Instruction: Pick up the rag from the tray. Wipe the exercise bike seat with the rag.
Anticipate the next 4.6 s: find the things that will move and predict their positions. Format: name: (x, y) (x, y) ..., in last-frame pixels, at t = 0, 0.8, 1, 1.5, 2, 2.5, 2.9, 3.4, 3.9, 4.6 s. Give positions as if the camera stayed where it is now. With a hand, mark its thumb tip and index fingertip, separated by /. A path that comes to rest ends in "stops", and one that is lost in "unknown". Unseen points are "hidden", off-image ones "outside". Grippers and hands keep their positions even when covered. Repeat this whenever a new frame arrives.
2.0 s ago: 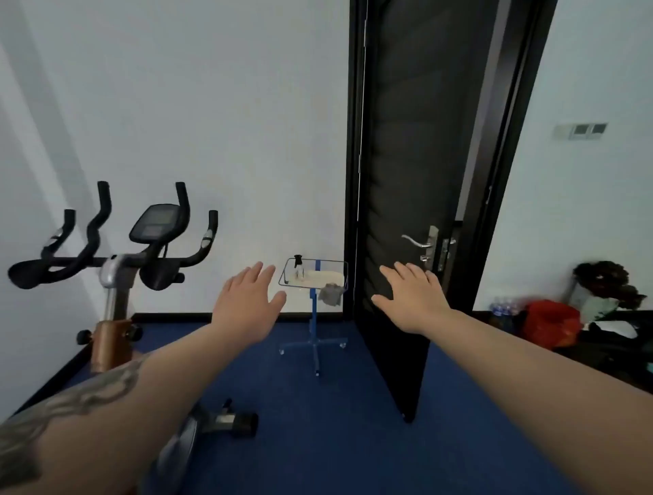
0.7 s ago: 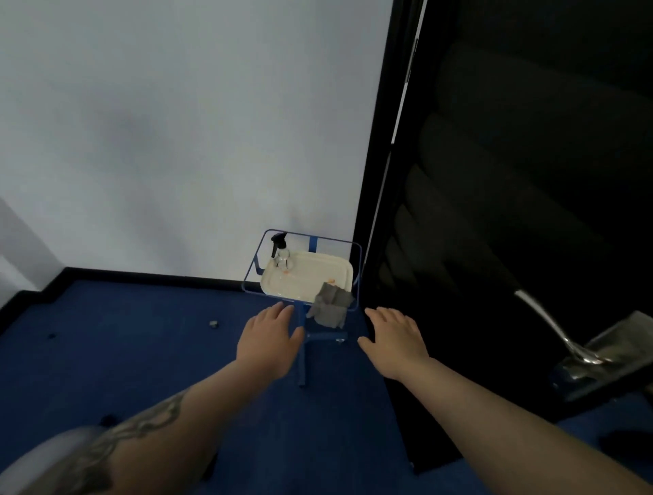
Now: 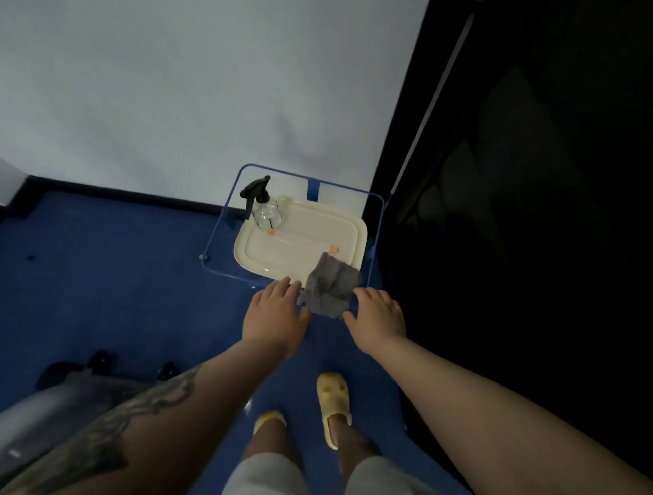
gray rag: (331, 285) (331, 283) (328, 284) (292, 239) (43, 263) outside hidden hidden hidden hidden
left hand: (309, 300)/(298, 272) (301, 293)/(295, 271) (298, 289)/(292, 267) (245, 249)/(230, 219) outside unknown
right hand: (346, 307)/(355, 285) (327, 295)/(332, 300) (328, 286)/(334, 291) (288, 223)/(297, 228) outside unknown

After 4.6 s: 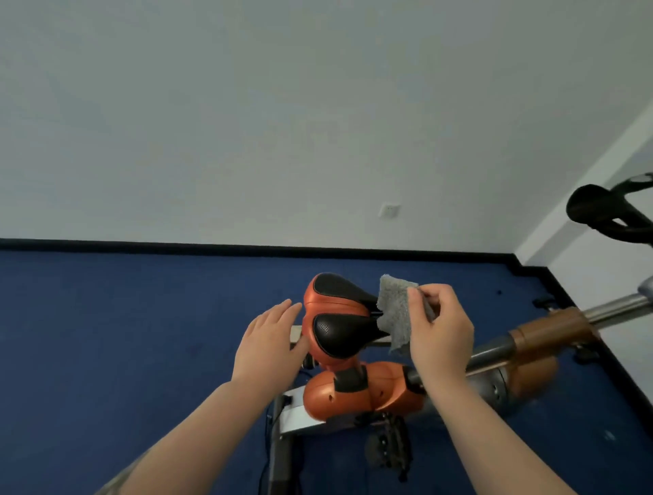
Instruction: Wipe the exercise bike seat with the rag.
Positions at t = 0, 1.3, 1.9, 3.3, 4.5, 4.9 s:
gray rag: (397, 308) (406, 312) (408, 308) (343, 292) (348, 290) (386, 300)
left hand: (310, 327)/(300, 294) (343, 310)/(335, 285) (344, 313)/(336, 291) (336, 318)/(310, 296) (337, 294)/(332, 269) (336, 298)/(331, 273)
right hand: (415, 289)/(417, 296) (386, 321)/(389, 294) (408, 317)/(398, 295) (345, 297)/(326, 274) (347, 286)/(342, 269) (366, 294)/(363, 288)

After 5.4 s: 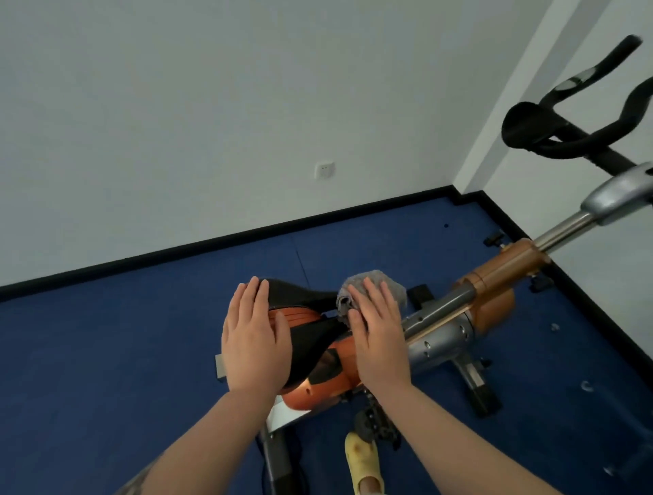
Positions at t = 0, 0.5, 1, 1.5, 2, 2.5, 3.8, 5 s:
gray rag: (369, 294) (362, 306) (350, 326) (329, 341) (296, 362) (325, 342) (274, 279) (228, 322)
left hand: (275, 311)/(262, 282) (278, 309)/(266, 279) (277, 312)/(266, 279) (278, 316)/(269, 281) (269, 327)/(273, 283) (266, 319)/(271, 283) (263, 310)/(252, 280) (267, 367)/(243, 362)
right hand: (353, 307)/(348, 283) (342, 312)/(368, 295) (330, 317)/(360, 313) (303, 332)/(334, 324) (277, 345)/(322, 341) (328, 317)/(347, 317) (259, 271)/(241, 288) (220, 335)/(217, 352)

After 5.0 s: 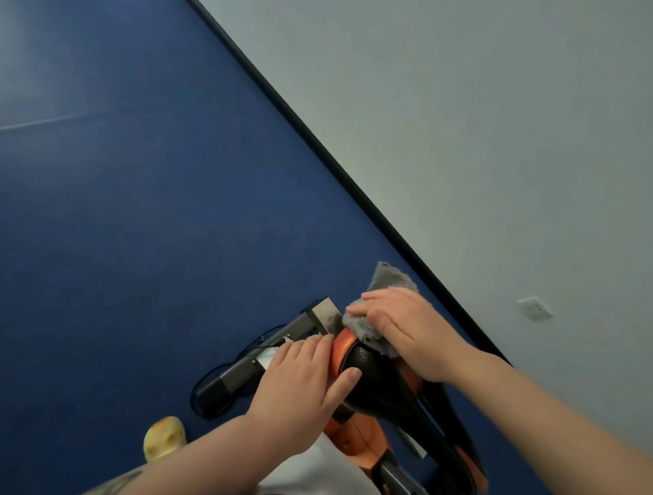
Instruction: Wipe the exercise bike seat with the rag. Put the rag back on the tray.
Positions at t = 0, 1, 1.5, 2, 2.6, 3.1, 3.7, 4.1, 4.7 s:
gray rag: (380, 304) (380, 306) (390, 303) (380, 304) (432, 361) outside hidden hidden hidden
left hand: (358, 367)/(343, 332) (364, 373)/(347, 325) (369, 370)/(353, 329) (376, 359)/(362, 306) (359, 347)/(385, 311) (447, 487)/(493, 473) unknown
right hand: (370, 305)/(345, 304) (369, 306)/(358, 312) (350, 320)/(339, 323) (388, 294)/(380, 283) (434, 351)/(447, 335) outside unknown

